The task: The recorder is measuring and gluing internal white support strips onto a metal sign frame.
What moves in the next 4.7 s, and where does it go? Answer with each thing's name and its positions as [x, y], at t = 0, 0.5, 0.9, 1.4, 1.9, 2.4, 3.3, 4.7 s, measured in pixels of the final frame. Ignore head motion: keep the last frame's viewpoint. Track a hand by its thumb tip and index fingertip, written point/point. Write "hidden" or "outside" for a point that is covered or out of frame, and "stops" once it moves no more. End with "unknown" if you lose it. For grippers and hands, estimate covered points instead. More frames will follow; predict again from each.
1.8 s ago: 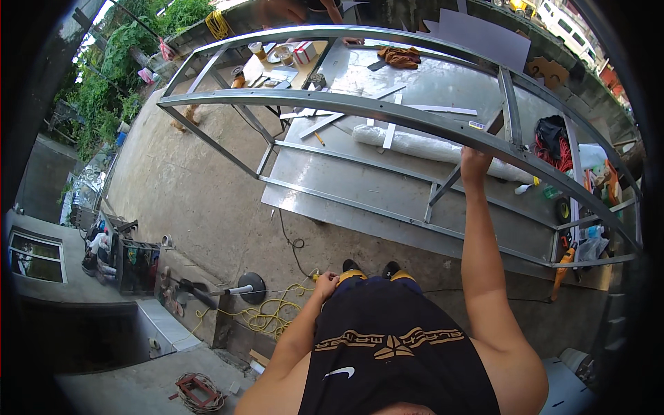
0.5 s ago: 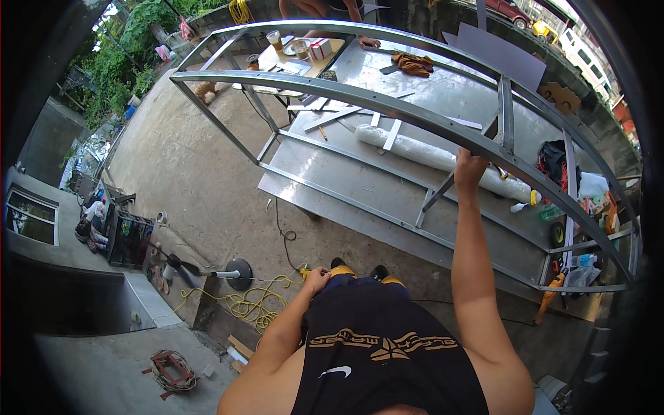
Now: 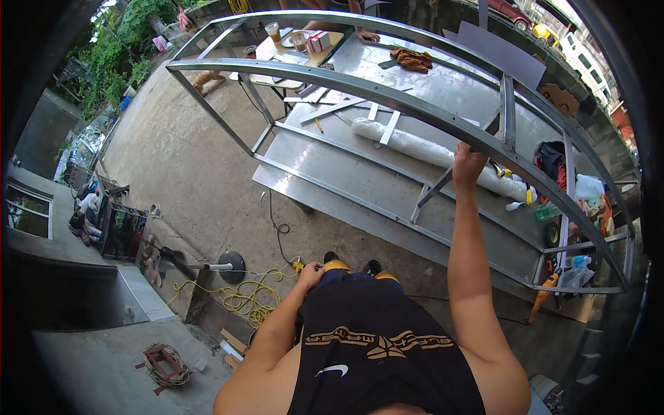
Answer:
long white strip: [342, 105] [342, 105] [342, 105] [342, 105] [342, 105] [342, 105] [317, 72] [355, 173]
short white strip: hidden hidden hidden hidden hidden [315, 90] [315, 90] [331, 86]
left hand: [324, 268]/[321, 267] [323, 268]/[321, 267] [321, 264]/[319, 263] [304, 246]/[304, 246] [283, 219]/[285, 220] [291, 157]/[292, 157] [308, 128]/[305, 128] [324, 105]/[319, 100]
right hand: [463, 138]/[464, 137] [465, 139]/[467, 137] [464, 142]/[463, 139] [483, 144]/[474, 149] [446, 220]/[448, 223] [381, 241]/[381, 248] [382, 265]/[381, 268] [354, 201]/[359, 204]

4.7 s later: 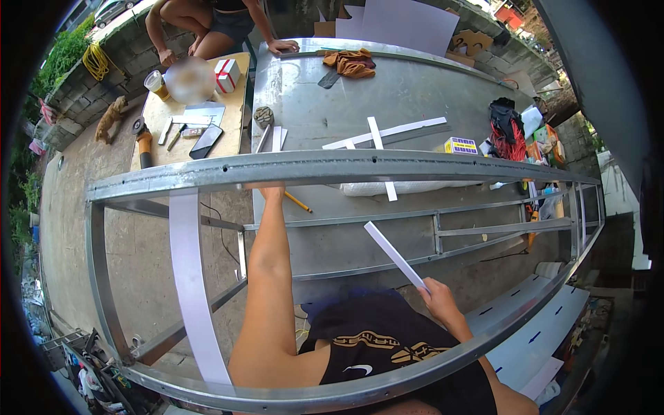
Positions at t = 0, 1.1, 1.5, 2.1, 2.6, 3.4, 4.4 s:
long white strip: [397, 257] [345, 261] [321, 269] [308, 213] [300, 221] [283, 264] [280, 215]
short white strip: [277, 139] [278, 220] [280, 249] [276, 248] [273, 244] [277, 253] [264, 246]
left hand: [279, 167]/[267, 162] [282, 275]/[273, 271] [278, 266]/[273, 265] [283, 266]/[273, 257] [295, 261]/[285, 249] [276, 269]/[269, 259] [293, 246]/[291, 236]
right hand: [421, 288]/[424, 287] [385, 288]/[384, 280] [329, 276]/[326, 265] [316, 246]/[313, 238] [306, 244]/[301, 230] [294, 236]/[289, 229] [293, 251]/[285, 245]

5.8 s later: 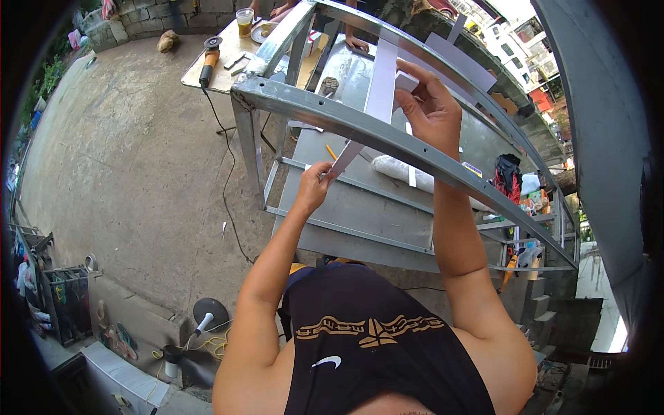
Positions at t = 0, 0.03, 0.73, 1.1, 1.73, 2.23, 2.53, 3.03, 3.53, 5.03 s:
long white strip: [354, 148] [352, 149] [352, 146] [352, 148] [353, 145] [349, 151] [343, 155] [346, 155] [347, 154] [406, 213]
short white strip: [314, 167] [314, 167] [314, 167] [308, 177] [304, 191] stops
left hand: [332, 174]/[333, 168] [332, 174]/[334, 168] [316, 175]/[321, 165] [317, 190]/[320, 180] [304, 189]/[300, 175] [304, 204]/[304, 186] [304, 205]/[305, 186] [305, 204]/[305, 186] [304, 206]/[303, 189] [303, 206]/[300, 192]
right hand: [393, 94]/[398, 67] [393, 95]/[397, 68] [393, 94]/[397, 69] [396, 95]/[399, 69] [395, 95]/[399, 71] [397, 96]/[401, 72] [395, 97]/[399, 70] [395, 100]/[399, 73] [395, 90]/[401, 67] [411, 182]/[414, 156]

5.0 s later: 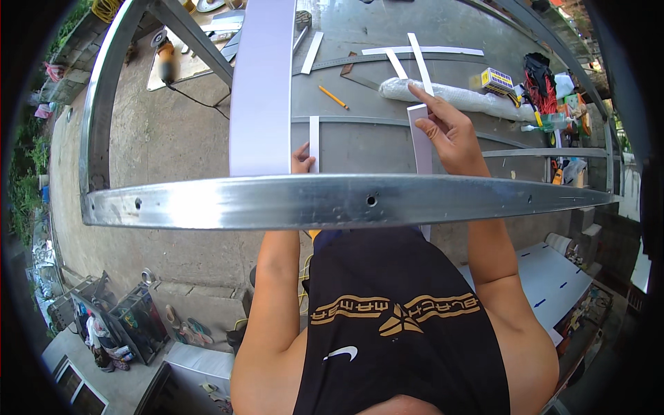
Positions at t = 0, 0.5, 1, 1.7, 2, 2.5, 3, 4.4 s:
long white strip: [423, 161] [430, 160] [400, 142] [387, 112] [385, 116] [422, 167] [401, 138] [401, 138]
left hand: [314, 158]/[308, 144] [307, 156]/[288, 144] [408, 153]/[408, 153] [341, 148]/[334, 142] [304, 179]/[297, 172] [299, 172]/[293, 164] [295, 176]/[286, 167] [346, 280]/[337, 277]
right hand: [420, 123]/[415, 87] [421, 117]/[416, 99] [375, 95]/[375, 82] [403, 154]/[406, 138] [404, 153]/[410, 137] [401, 179]/[406, 168] [415, 217]/[417, 211] [533, 114]/[535, 115]

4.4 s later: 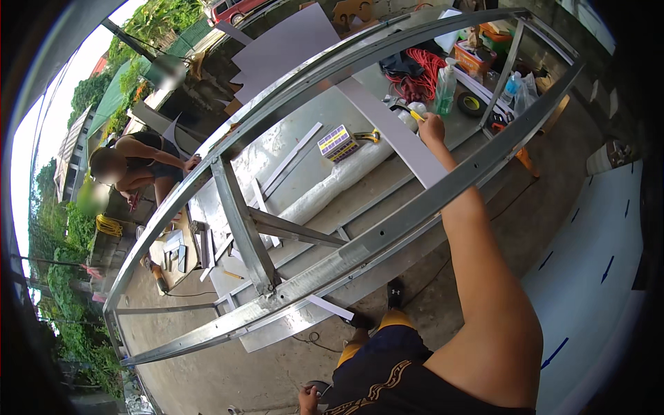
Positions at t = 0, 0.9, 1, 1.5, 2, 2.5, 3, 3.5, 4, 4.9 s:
short white strip: [238, 311] [238, 311] [238, 311] [238, 311] [238, 311] [249, 302] stops
small white glue bottle: hidden [392, 261] [357, 313] [243, 358] [248, 335] [251, 335] [248, 340] [251, 340] [258, 340] [272, 340]
left hand: [315, 386]/[312, 384] [322, 321]/[319, 314] [324, 320]/[319, 310] [289, 346]/[285, 332] [260, 331]/[253, 315] [252, 311]/[250, 309] [256, 314]/[254, 311] stops
right hand: [418, 119]/[424, 116] [417, 212]/[418, 209] [388, 262]/[389, 259] [246, 354]/[241, 347] [267, 332]/[262, 323] [268, 332]/[264, 323] [264, 338]/[259, 330] [267, 339]/[262, 330] [273, 341]/[269, 329] [282, 341]/[288, 336]

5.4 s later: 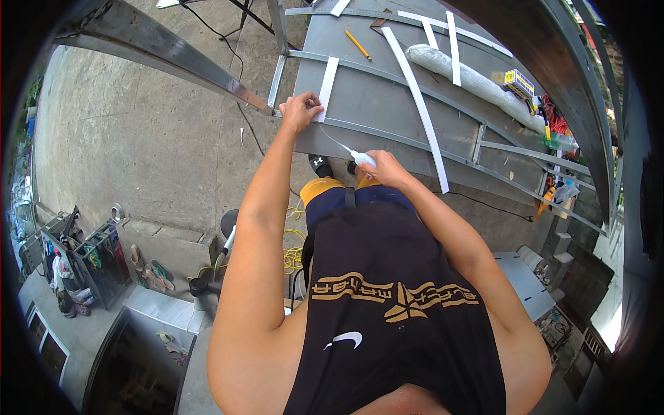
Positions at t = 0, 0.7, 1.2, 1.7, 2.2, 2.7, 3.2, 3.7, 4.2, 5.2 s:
short white strip: [327, 89] [326, 89] [326, 89] [327, 89] [326, 90] [326, 89] [325, 89] [318, 104] [320, 90] [320, 90]
small white glue bottle: [363, 159] [365, 157] [367, 156] [369, 158] [389, 162] [393, 162] [394, 162] [410, 143] [418, 97] [390, 70]
right hand: [361, 164]/[364, 165] [362, 159]/[364, 161] [364, 160]/[367, 162] [367, 162]/[367, 163] [384, 166]/[384, 164] [389, 166]/[388, 165] [390, 166]/[388, 163] [403, 150]/[405, 139] [414, 104]/[420, 92] [395, 77]/[395, 69]

